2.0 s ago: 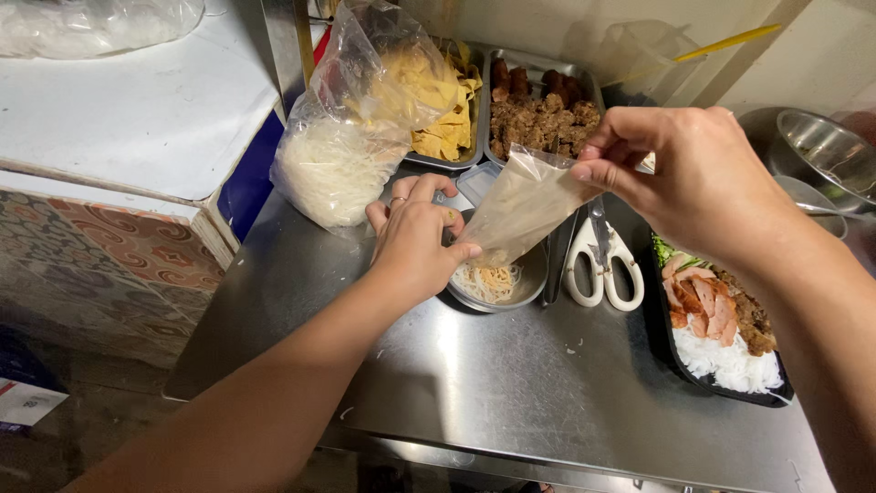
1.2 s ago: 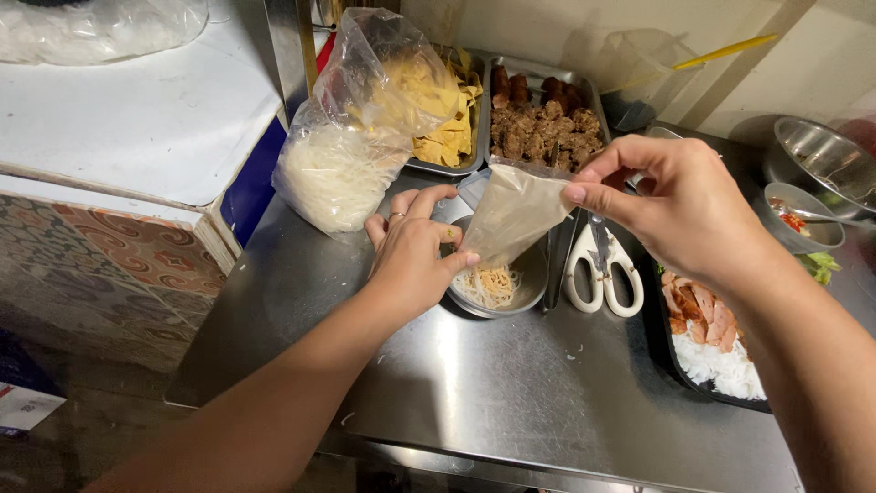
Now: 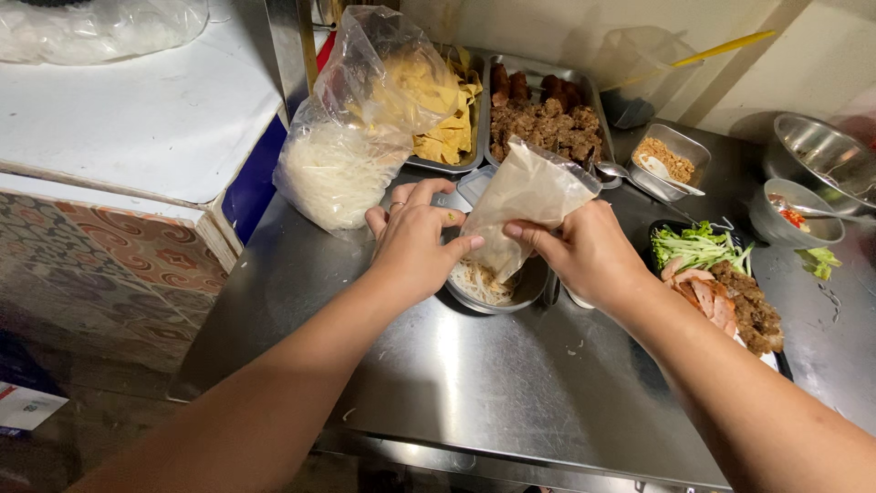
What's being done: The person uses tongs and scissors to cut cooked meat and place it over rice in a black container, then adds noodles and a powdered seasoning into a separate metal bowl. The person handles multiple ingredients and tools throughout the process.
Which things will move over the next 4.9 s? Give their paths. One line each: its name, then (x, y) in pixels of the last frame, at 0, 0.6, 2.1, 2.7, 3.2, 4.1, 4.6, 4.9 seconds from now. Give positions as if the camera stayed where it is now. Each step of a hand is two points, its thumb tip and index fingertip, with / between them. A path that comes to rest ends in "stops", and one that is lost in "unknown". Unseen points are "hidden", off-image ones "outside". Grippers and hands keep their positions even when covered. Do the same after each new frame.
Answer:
small clear packet of seasoning powder: (523, 203) (523, 213) (523, 224) (531, 182) (547, 164) (475, 196) stops
large clear bag of white noodles: (356, 131) (356, 131) (356, 131) (356, 131) (356, 131) (377, 146) (382, 140) (383, 151)
left hand: (479, 247)/(463, 229) (481, 247)/(468, 237) (478, 223)/(471, 223) (492, 213)/(476, 218) (427, 156)/(422, 161) (378, 206)/(315, 145) (378, 205)/(331, 148) (378, 205)/(333, 161)
right hand: (514, 233)/(516, 226) (507, 236)/(502, 218) (532, 246)/(527, 229) (544, 204)/(540, 205) (573, 184)/(556, 195) (382, 144)/(375, 141) (393, 89)/(399, 91) (380, 168)/(341, 134)

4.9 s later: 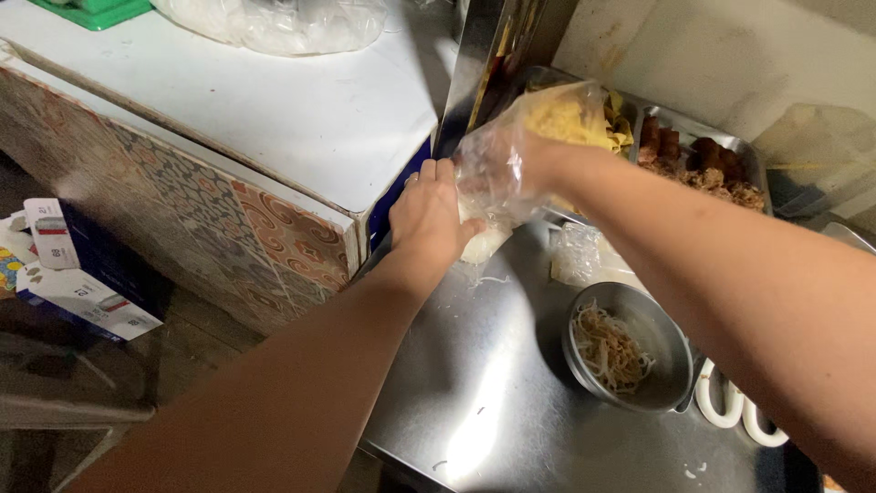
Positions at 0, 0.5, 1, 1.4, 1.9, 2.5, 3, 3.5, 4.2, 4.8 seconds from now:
large clear bag of white noodles: (500, 178) (518, 175) (520, 168) (525, 153) (512, 149) (504, 170) stops
handful of white noodles: hidden hidden (519, 186) (621, 62) (804, 102) (597, 340) (597, 340) (597, 340) (597, 340) hidden
small grey bowl: (628, 348) (628, 348) (628, 348) (628, 348) (628, 348) (628, 348) (628, 348) (628, 348) (626, 348) (627, 317)
metal tongs: (693, 363) (693, 363) (693, 363) (693, 363) (693, 363) (693, 363) (693, 363) (693, 363) (823, 375) (794, 393)
left hand: (479, 229)/(448, 177) (477, 219)/(457, 180) (476, 220)/(456, 182) (474, 220)/(448, 182) (466, 211)/(433, 168) (519, 263)/(508, 193) (520, 316)/(518, 255) (523, 317)/(520, 259) (577, 371)/(545, 255) (607, 365)/(587, 208)
right hand: (488, 191)/(459, 150) (478, 168)/(503, 167) (544, 171)/(540, 190) (630, 43)/(635, 55) (784, 84)/(779, 77) (647, 294)/(627, 270) (603, 325)/(577, 272) (667, 291)/(706, 300) (782, 362)/(787, 398) (749, 385)/(745, 357)

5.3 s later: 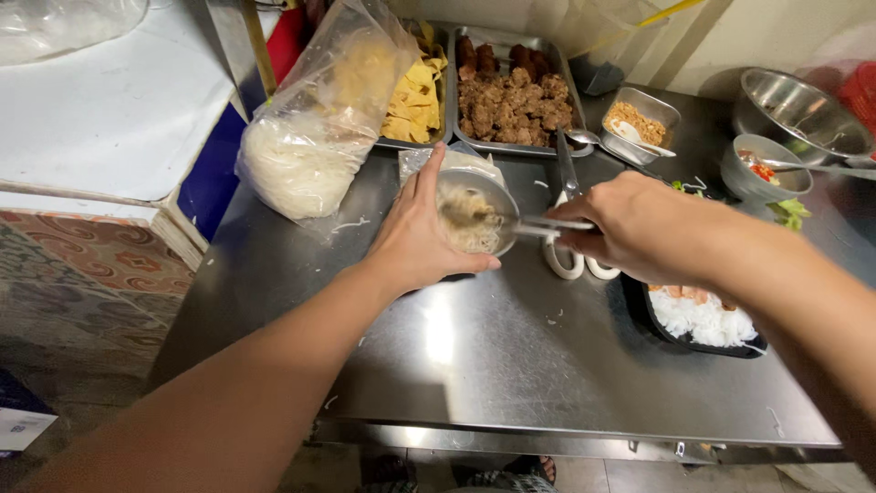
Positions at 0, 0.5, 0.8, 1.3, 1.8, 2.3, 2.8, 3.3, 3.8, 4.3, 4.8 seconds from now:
metal tongs: (547, 226) (563, 239) (573, 203) (553, 220) (582, 226) (560, 220) (594, 210) (546, 203) (539, 231) (528, 241) (518, 237)
left hand: (494, 270)/(433, 139) (494, 269)/(431, 143) (497, 269)/(430, 143) (495, 267)/(429, 138) (496, 266)/(426, 138) (496, 267)/(425, 139) (493, 267)/(426, 134) (487, 253)/(424, 121) (485, 245)/(416, 119) (486, 254)/(409, 129) (485, 263)/(416, 136)
right hand: (550, 248)/(538, 223) (542, 251)/(552, 265) (601, 227)/(595, 213) (574, 246)/(561, 229) (555, 231)/(613, 259) (573, 250)/(553, 226) (586, 221)/(615, 231) (546, 231)/(543, 213) (518, 234)/(552, 262) (516, 264)/(518, 239) (526, 264)/(514, 230)

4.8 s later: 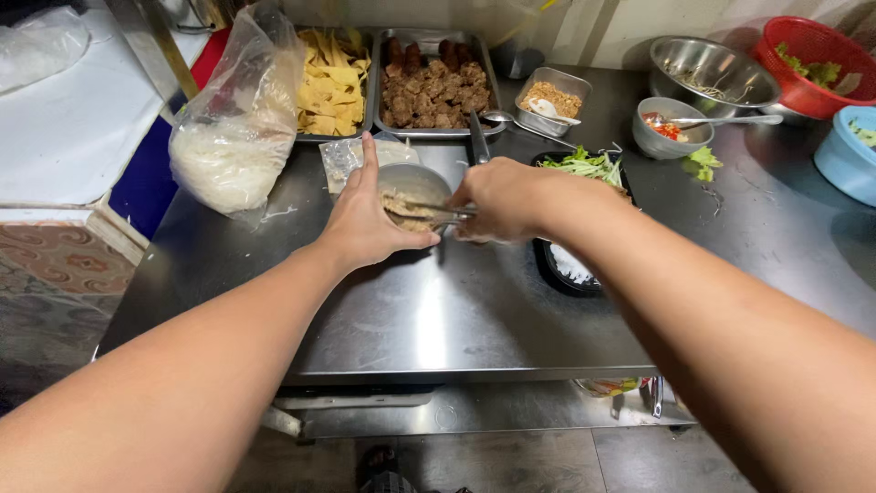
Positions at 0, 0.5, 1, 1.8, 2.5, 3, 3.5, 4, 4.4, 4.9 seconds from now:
small grey bowl: (411, 200) (429, 218) (447, 208) (456, 209) (457, 211) (460, 213) stops
metal tongs: (452, 214) (503, 224) (505, 235) (535, 226) (528, 223) (556, 216) (531, 244) (543, 232) (514, 225) (512, 223)
left hand: (433, 245)/(356, 133) (418, 266)/(430, 130) (443, 264)/(443, 132) (454, 264)/(449, 129) (450, 264)/(451, 127) (453, 268)/(459, 130) (458, 261)/(452, 125) (461, 260)/(452, 123) (457, 264)/(459, 125) (460, 265)/(462, 127)
right hand: (464, 239)/(454, 210) (488, 238)/(488, 245) (515, 262)/(499, 218) (537, 253)/(535, 230) (545, 253)/(524, 216) (527, 238)/(549, 242) (523, 252)/(524, 268) (541, 258)/(559, 239) (508, 247)/(517, 238) (509, 249)/(527, 245)

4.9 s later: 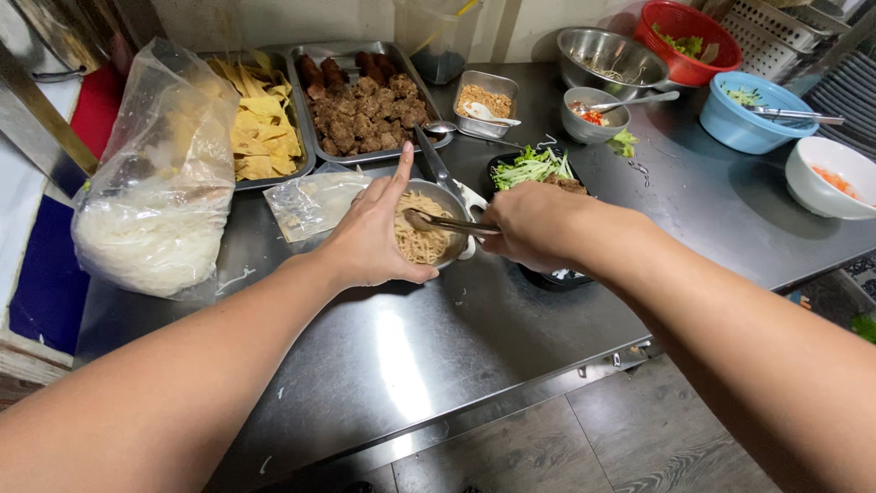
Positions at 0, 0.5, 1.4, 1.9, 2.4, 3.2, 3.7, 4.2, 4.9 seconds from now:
metal tongs: (476, 229) (517, 210) (512, 225) (493, 237) (506, 250) (491, 245) (522, 206) (512, 204) (486, 215)
left hand: (432, 279)/(404, 141) (423, 288)/(423, 146) (426, 280)/(406, 142) (427, 281)/(407, 143) (429, 281)/(407, 142) (427, 278)/(405, 140) (428, 284)/(411, 145) (433, 281)/(406, 144) (433, 278)/(405, 140)
right hand: (480, 255)/(493, 247) (510, 235)/(529, 237) (522, 253)/(533, 230) (499, 254)/(517, 253) (496, 265)/(502, 283) (489, 266)/(511, 259) (514, 233)/(551, 238) (512, 226)/(536, 234) (488, 239)/(519, 234)

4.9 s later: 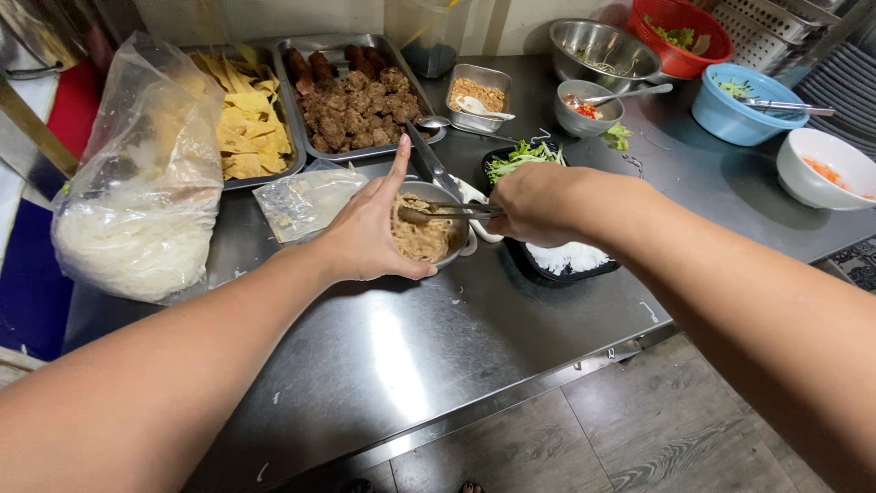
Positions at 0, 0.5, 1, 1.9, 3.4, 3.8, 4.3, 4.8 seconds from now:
small grey bowl: (426, 226) (423, 225) (389, 230) (328, 243) (329, 241) (337, 240) (339, 237) (330, 231)
metal tongs: (482, 211) (523, 209) (495, 173) (390, 200) stops
white-handled kitchen scissors: (457, 189) (457, 189) (457, 189) (460, 195) (442, 206) (399, 207) (416, 223) (504, 214)
left hand: (428, 276)/(398, 136) (429, 276)/(399, 140) (407, 281)/(333, 149) (365, 300)/(252, 171) (338, 299)/(282, 143) (332, 297)/(292, 141) (334, 298)/(297, 143) (357, 286)/(270, 153)
right hand: (483, 235)/(514, 230) (530, 245)/(554, 235) (503, 205)/(503, 216) (475, 222)/(482, 178) (476, 225)/(412, 164) (430, 239)/(374, 165) (439, 218)/(443, 210) (494, 236)/(515, 201)

